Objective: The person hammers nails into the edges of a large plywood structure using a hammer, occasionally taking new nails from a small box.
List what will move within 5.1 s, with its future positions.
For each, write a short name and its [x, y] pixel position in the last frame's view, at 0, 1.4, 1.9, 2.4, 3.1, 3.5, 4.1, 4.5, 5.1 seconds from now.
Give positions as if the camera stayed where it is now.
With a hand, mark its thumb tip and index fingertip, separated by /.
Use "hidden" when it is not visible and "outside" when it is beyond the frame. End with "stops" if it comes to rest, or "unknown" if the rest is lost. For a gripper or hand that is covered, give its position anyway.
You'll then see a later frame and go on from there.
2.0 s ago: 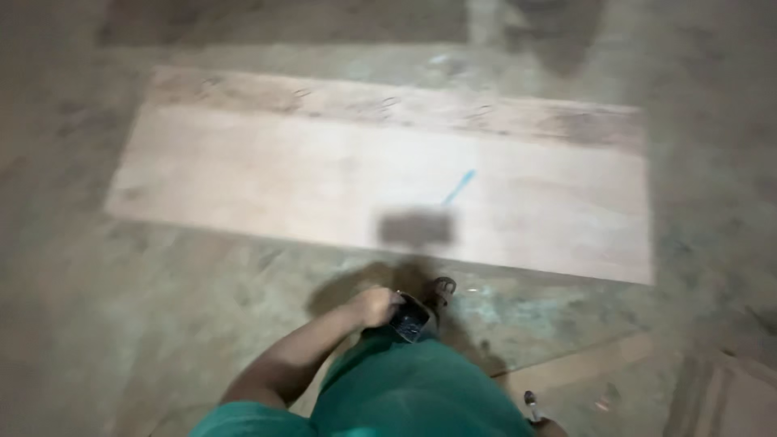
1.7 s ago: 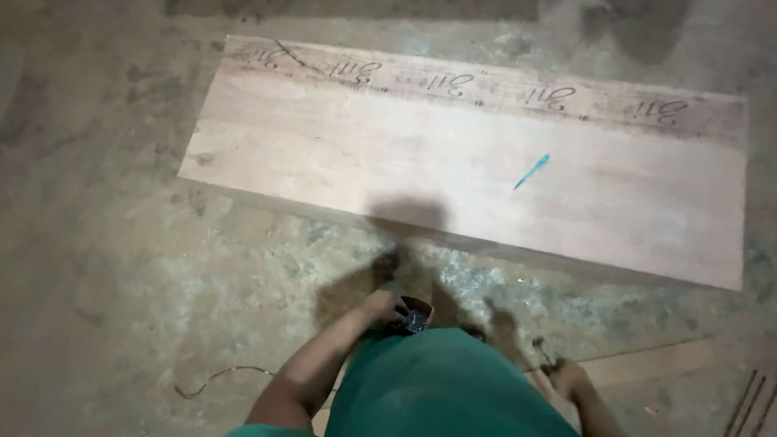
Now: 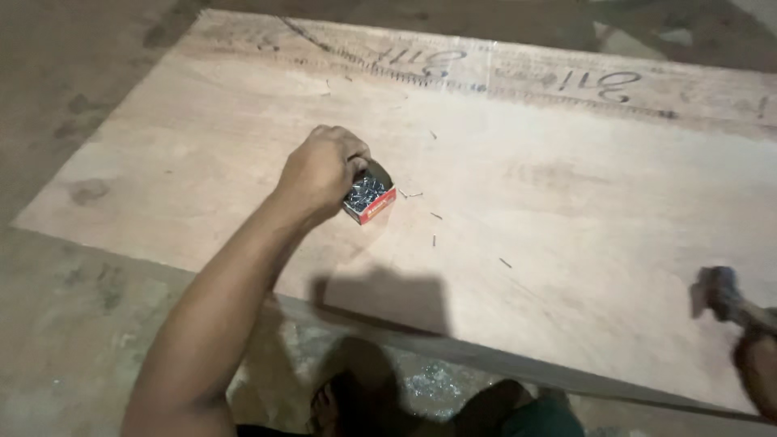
wooden-handled hammer: [743, 311] outside outside outside outside outside outside [668, 416] [755, 423]
small red cardboard box of nails: [367, 193] [358, 210] stops
small metal nail: hidden hidden hidden hidden hidden [560, 297] [560, 315] hidden hidden
left hand: [359, 169]/[365, 165] [360, 232]/[363, 223] [425, 280]/[443, 273] [354, 250]/[369, 240] [413, 219]/[411, 217] [542, 291]/[556, 277] [539, 312]/[577, 238] [532, 318]/[575, 249] [512, 324]/[516, 312]
right hand: [731, 310]/[730, 316] outside unknown

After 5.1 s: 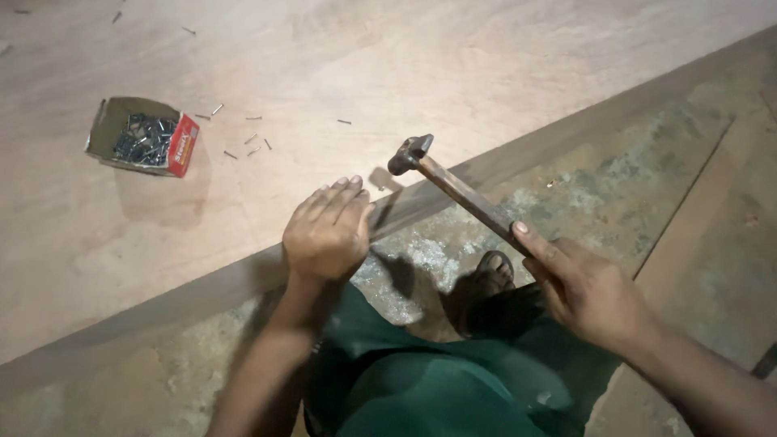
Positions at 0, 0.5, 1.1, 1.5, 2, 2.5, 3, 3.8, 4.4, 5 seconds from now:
wooden-handled hammer: [467, 199] [448, 212] [498, 193] [492, 175] [555, 143] [420, 186] [379, 212] [369, 224] [380, 219] [377, 230]
small metal nail: hidden hidden hidden hidden [264, 211] [294, 221] [299, 220] hidden hidden hidden
left hand: [364, 202]/[361, 192] [363, 198]/[358, 200] [325, 115]/[337, 93] [324, 138]/[325, 136] [262, 215]/[264, 208] [288, 225]/[282, 165] [286, 224]/[282, 170] [279, 229]/[280, 174] [256, 228]/[265, 165] [220, 169]/[211, 160]
right hand: [532, 271]/[517, 221] [528, 279]/[503, 227] [551, 268]/[555, 225] [559, 250]/[538, 206] [570, 243]/[556, 208] [509, 267]/[475, 211] [474, 276]/[435, 229] [467, 283]/[422, 236] [468, 273]/[434, 237] [463, 274]/[421, 233]

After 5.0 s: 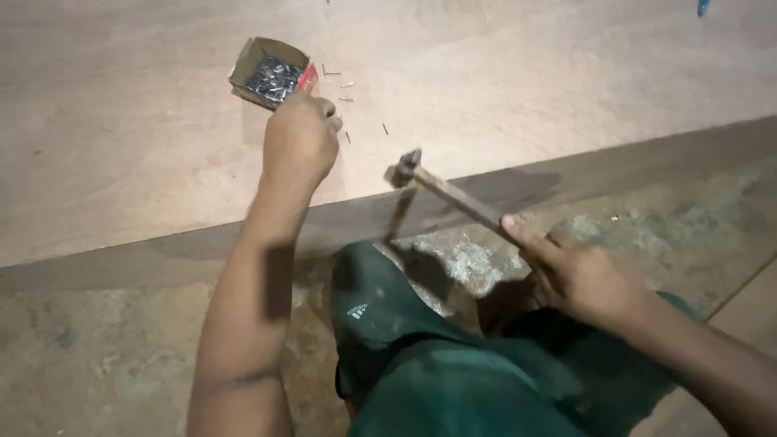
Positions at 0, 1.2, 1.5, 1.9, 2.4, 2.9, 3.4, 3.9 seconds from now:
wooden-handled hammer: [461, 202] [485, 182] [466, 179] [433, 163] [393, 175] [390, 188] [396, 198] [428, 162]
small metal nail: hidden [298, 182] [311, 193] [317, 196] [316, 194] [314, 195] hidden hidden
left hand: [335, 117]/[328, 108] [291, 183]/[291, 164] [300, 195]/[291, 149] [307, 198]/[291, 142] [310, 196]/[291, 143] [307, 201]/[291, 152] [300, 209]/[293, 211] [297, 211]/[298, 216]
right hand: [538, 260]/[506, 212] [567, 249]/[533, 204] [561, 248]/[520, 197] [524, 240]/[493, 184] [490, 238]/[456, 201] [481, 250]/[438, 200] [492, 247]/[451, 205] [486, 235]/[458, 188]

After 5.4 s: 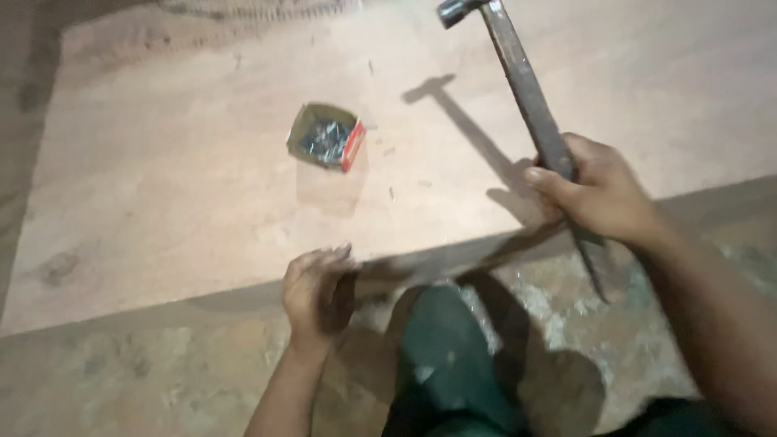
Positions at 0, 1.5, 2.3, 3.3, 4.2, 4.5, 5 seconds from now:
wooden-handled hammer: [532, 109] [561, 100] [553, 100] [549, 101] [553, 114] [554, 121] [579, 118]
bunch of loose nails: hidden hidden hidden [258, 169] [220, 240] [215, 232] [215, 232]
left hand: [352, 261]/[349, 262] [343, 146]/[287, 115] [290, 39]/[248, 14] [248, 146]/[236, 108] [188, 248]/[200, 240] [153, 238]/[159, 213] [221, 244]/[238, 237]
right hand: [526, 171]/[533, 171] [547, 146]/[555, 160] [538, 128]/[539, 144] [537, 131]/[538, 145] [535, 147]/[538, 161] [538, 151]/[539, 158] [559, 145]/[558, 150]

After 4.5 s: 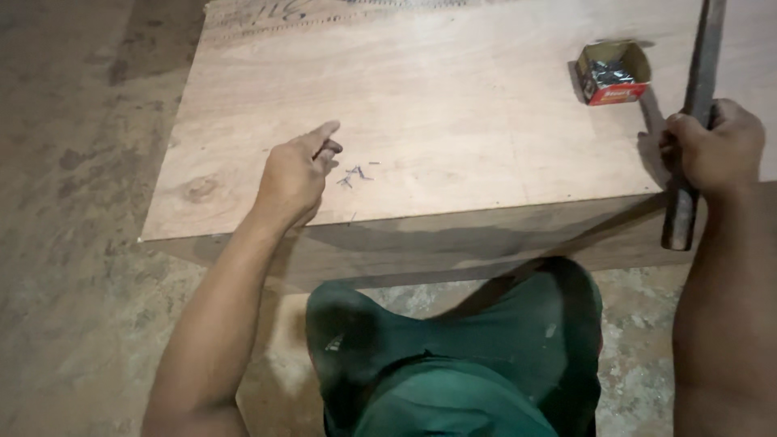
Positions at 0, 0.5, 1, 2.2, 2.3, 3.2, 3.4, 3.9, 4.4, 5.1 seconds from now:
wooden-handled hammer: [701, 91] [704, 103] [699, 97] [525, 197] [512, 197] [505, 206] [496, 214] [544, 212] [490, 227] [491, 222]
small metal nail: hidden hidden [361, 140] [430, 202] [432, 201] [432, 205] [430, 203] [425, 199] hidden hidden
left hand: [333, 151]/[340, 132] [378, 171]/[390, 169] [352, 141]/[356, 129] [426, 204]/[423, 145] [426, 205]/[424, 147] [418, 208]/[426, 161] [417, 208]/[422, 175] [398, 202]/[404, 206] [408, 214]/[403, 208] [346, 169]/[349, 157]
right hand: [679, 119]/[676, 127] [679, 128]/[676, 134] [686, 109]/[680, 129] [595, 270]/[569, 216] [582, 270]/[555, 217] [567, 278]/[535, 223] [567, 283]/[531, 226] [607, 273]/[613, 260] [574, 299]/[545, 248] [579, 279]/[547, 236]

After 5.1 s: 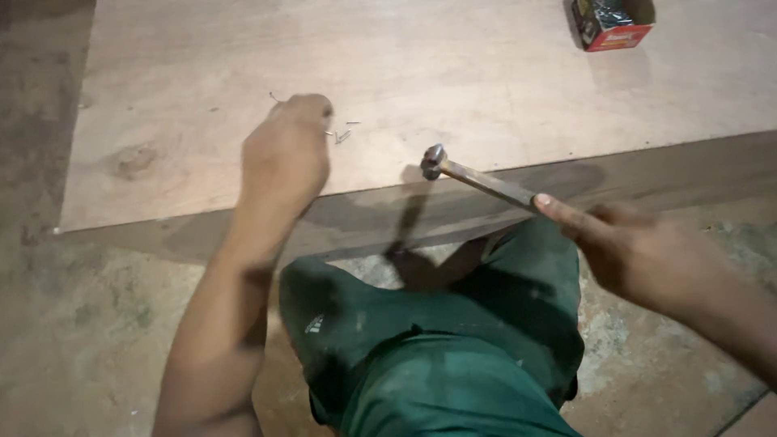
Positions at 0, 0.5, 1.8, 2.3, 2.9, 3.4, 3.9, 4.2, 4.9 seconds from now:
wooden-handled hammer: [490, 185] [558, 115] [413, 170] [409, 176] [407, 181] [432, 160] [440, 133] [459, 102] [391, 153]
small metal nail: hidden [322, 157] [341, 177] [342, 179] hidden hidden hidden hidden hidden
small metal nail: hidden hidden hidden hidden hidden hidden [278, 106] [270, 96] [258, 185]
left hand: [325, 126]/[327, 110] [311, 162]/[323, 151] [321, 181]/[322, 117] [315, 183]/[320, 120] [317, 126]/[318, 125] [307, 125]/[309, 122] [262, 107]/[267, 96] [264, 102]/[261, 84] [248, 190]/[226, 135]
right hand: [586, 243]/[553, 199] [619, 216]/[593, 161] [507, 221]/[463, 177] [501, 236]/[460, 187] [524, 221]/[491, 173] [509, 238]/[467, 189] [515, 212]/[483, 173] [521, 197]/[488, 152] [479, 207]/[444, 154]

